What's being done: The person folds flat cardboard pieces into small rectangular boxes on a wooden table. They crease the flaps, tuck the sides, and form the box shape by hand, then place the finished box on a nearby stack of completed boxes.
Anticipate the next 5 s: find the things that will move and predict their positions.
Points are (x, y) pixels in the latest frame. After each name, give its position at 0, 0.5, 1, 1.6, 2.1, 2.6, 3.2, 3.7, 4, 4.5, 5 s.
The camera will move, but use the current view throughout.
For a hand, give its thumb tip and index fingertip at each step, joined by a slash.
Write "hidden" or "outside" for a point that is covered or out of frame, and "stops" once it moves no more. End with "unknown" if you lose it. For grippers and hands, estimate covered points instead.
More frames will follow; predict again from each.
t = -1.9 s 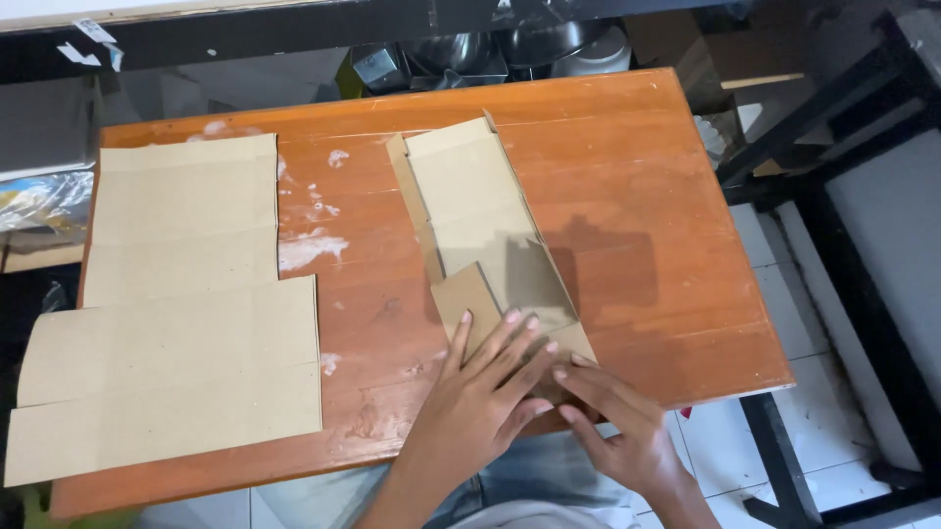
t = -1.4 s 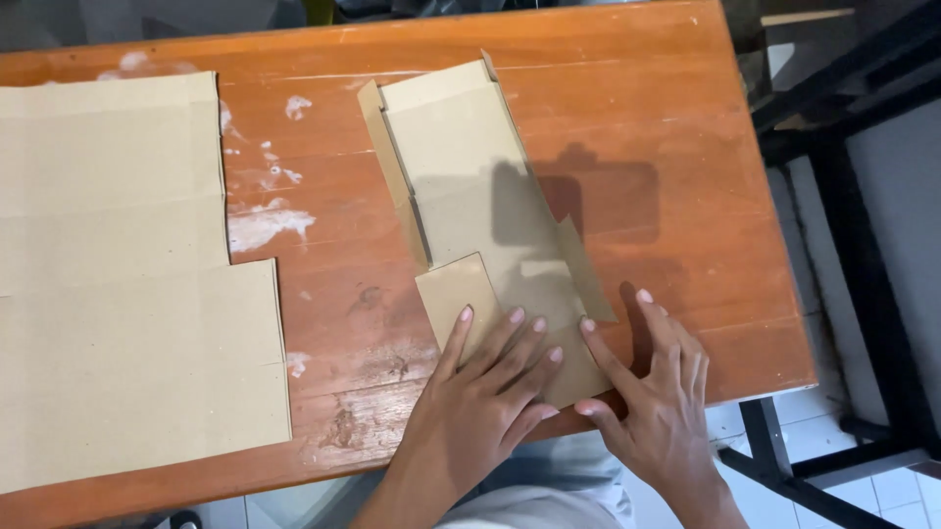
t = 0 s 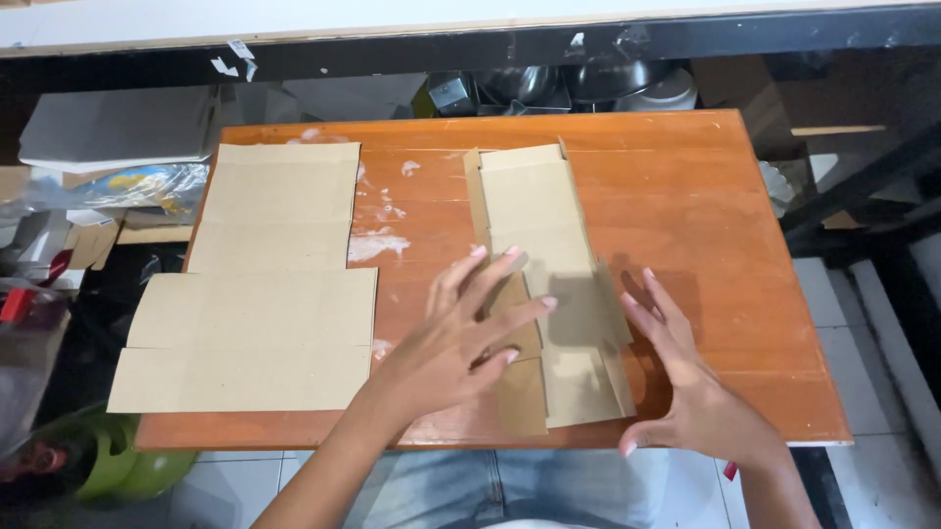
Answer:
brown cardboard folding box: (547, 287) (548, 276) (543, 259) (544, 245) (539, 238) (556, 273) (580, 291) (573, 296) (525, 292) (521, 289) (527, 294)
left hand: (510, 348)/(545, 308) (523, 420)/(500, 347) (490, 325)/(481, 263) (484, 296)/(460, 214) (488, 265)/(473, 238) (484, 272)/(475, 241) (467, 263)/(493, 245) (502, 342)/(481, 251) (465, 305)/(446, 244) (468, 313)/(445, 246) (479, 329)/(457, 253)
right hand: (614, 447)/(626, 296) (621, 362)/(634, 347) (620, 288)/(624, 258) (622, 275)/(597, 224) (594, 255)/(585, 221) (594, 257)/(598, 259) (642, 256)/(634, 241) (631, 259)/(602, 235) (602, 268)/(602, 237) (597, 317)/(577, 250) (609, 267)/(594, 258)

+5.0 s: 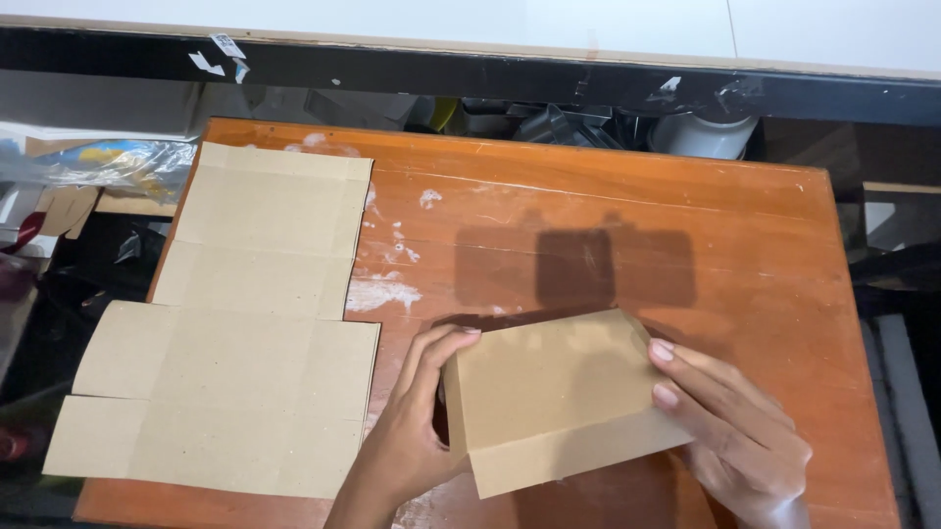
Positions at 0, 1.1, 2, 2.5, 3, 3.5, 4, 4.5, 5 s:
brown cardboard folding box: (559, 400) (512, 400) (503, 380) (505, 373) (517, 373) (515, 369) (511, 364) (525, 362) (532, 352)
left hand: (495, 432)/(477, 334) (470, 424)/(447, 321) (462, 402)/(470, 364) (465, 452)/(469, 387) (450, 444)/(462, 397) (446, 416)/(455, 384) (438, 405)/(453, 365) (463, 413)/(461, 367) (466, 411)/(459, 386)
right hand: (676, 405)/(657, 388) (638, 407)/(637, 371) (629, 387)/(628, 368) (625, 389)/(633, 373) (625, 392)/(623, 377) (628, 387)/(624, 378) (619, 383)/(618, 371) (597, 414)/(609, 352) (605, 386)/(614, 293)

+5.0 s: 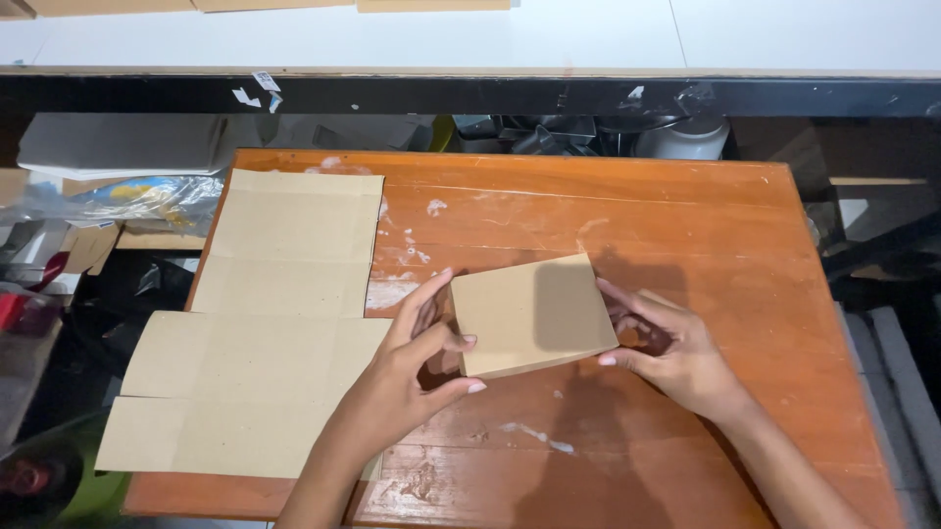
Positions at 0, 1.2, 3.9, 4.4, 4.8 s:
brown cardboard folding box: (532, 316) (539, 296) outside stops
flat creased cardboard box blank: (272, 319) (272, 319) (272, 319) (303, 329) (309, 326)
left hand: (478, 384)/(470, 362) (485, 391)/(481, 264) (276, 391)/(294, 377) (230, 440)/(236, 406) (182, 469)/(203, 451)
right hand: (602, 362)/(604, 279) (595, 368)/(571, 235) outside (347, 461)/(330, 434) (395, 434)/(357, 437)

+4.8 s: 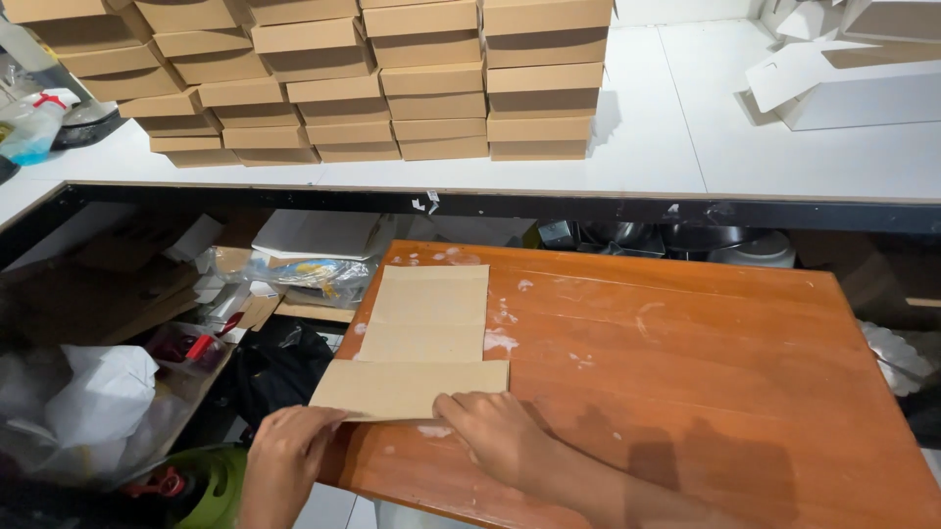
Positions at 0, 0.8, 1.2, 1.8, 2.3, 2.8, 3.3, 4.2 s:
flat creased cardboard box blank: (419, 353) (417, 368) (414, 369) (418, 385) (420, 367) (617, 354) (672, 392) (643, 371)
left hand: (328, 428)/(343, 418) (357, 461)/(373, 427) (356, 451)/(372, 425) (338, 423)/(340, 419) (363, 427)/(356, 387) (523, 427)/(542, 422) (586, 422)/(589, 392) (579, 440)/(625, 405)
right hand: (476, 426)/(450, 420) (429, 470)/(443, 465) (446, 459)/(431, 463) (410, 418)/(435, 435) (444, 415)/(424, 412) (656, 452)/(648, 437) (671, 446)/(682, 423) (646, 447)/(644, 375)

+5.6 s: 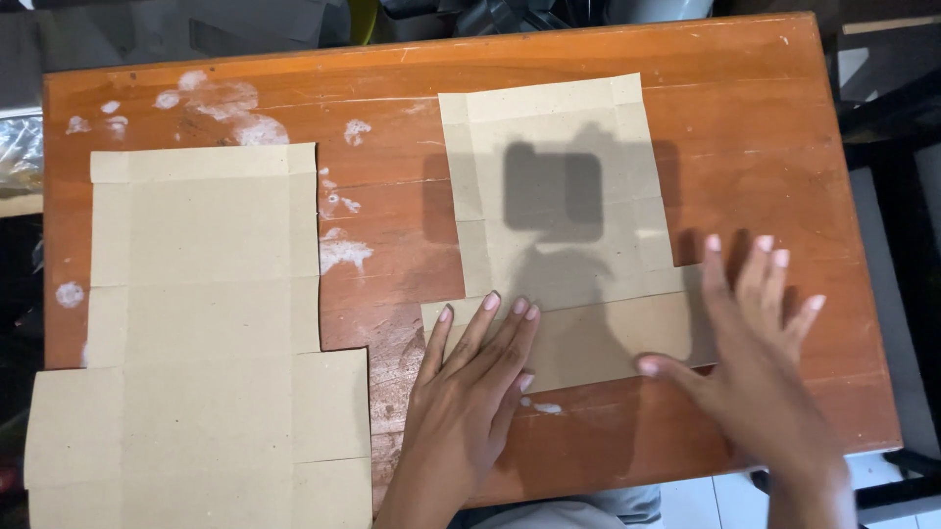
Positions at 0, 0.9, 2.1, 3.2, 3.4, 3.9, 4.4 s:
flat creased cardboard box blank: (566, 250) (568, 251) (570, 258) (582, 257) (580, 248) (579, 271) (590, 307)
left hand: (521, 371)/(537, 311) (524, 375)/(539, 316) (530, 386)/(531, 321) (491, 399)/(533, 338) (522, 397)/(532, 329) (468, 430)/(488, 360) (468, 413)/(446, 341)
right hand: (630, 358)/(705, 235) (662, 354)/(749, 223) (560, 377)/(595, 247) (669, 341)/(708, 215) (637, 343)/(640, 258) (679, 375)/(673, 379) (707, 408)/(767, 353)

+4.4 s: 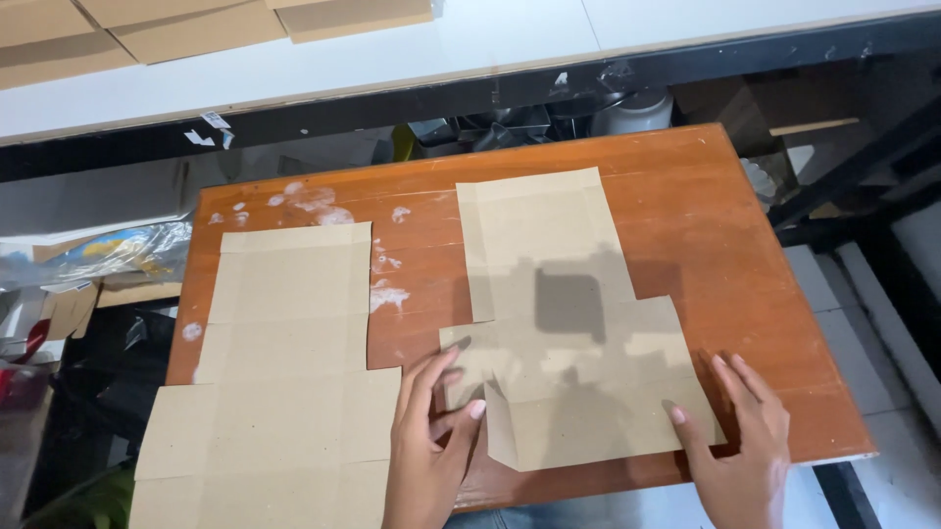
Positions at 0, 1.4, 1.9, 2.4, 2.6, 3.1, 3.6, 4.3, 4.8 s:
flat creased cardboard box blank: (566, 323) (582, 302) (570, 299) (561, 300) (550, 300) (563, 302) (573, 333) (551, 306) (570, 299)
left hand: (475, 402)/(459, 350) (590, 464)/(586, 402) (552, 446)/(576, 396) (507, 501)/(516, 477) (582, 484)/(573, 415) (523, 463)/(507, 397) (521, 451)/(535, 385) (453, 344)/(494, 321) (356, 364)/(384, 319)
right hand: (673, 408)/(713, 358) (693, 393)/(757, 353) (570, 456)/(569, 386) (572, 448)/(586, 359) (613, 413)/(652, 338) (640, 400)/(617, 355) (573, 527)/(568, 400) (675, 328)/(644, 315) (601, 306)/(552, 286)

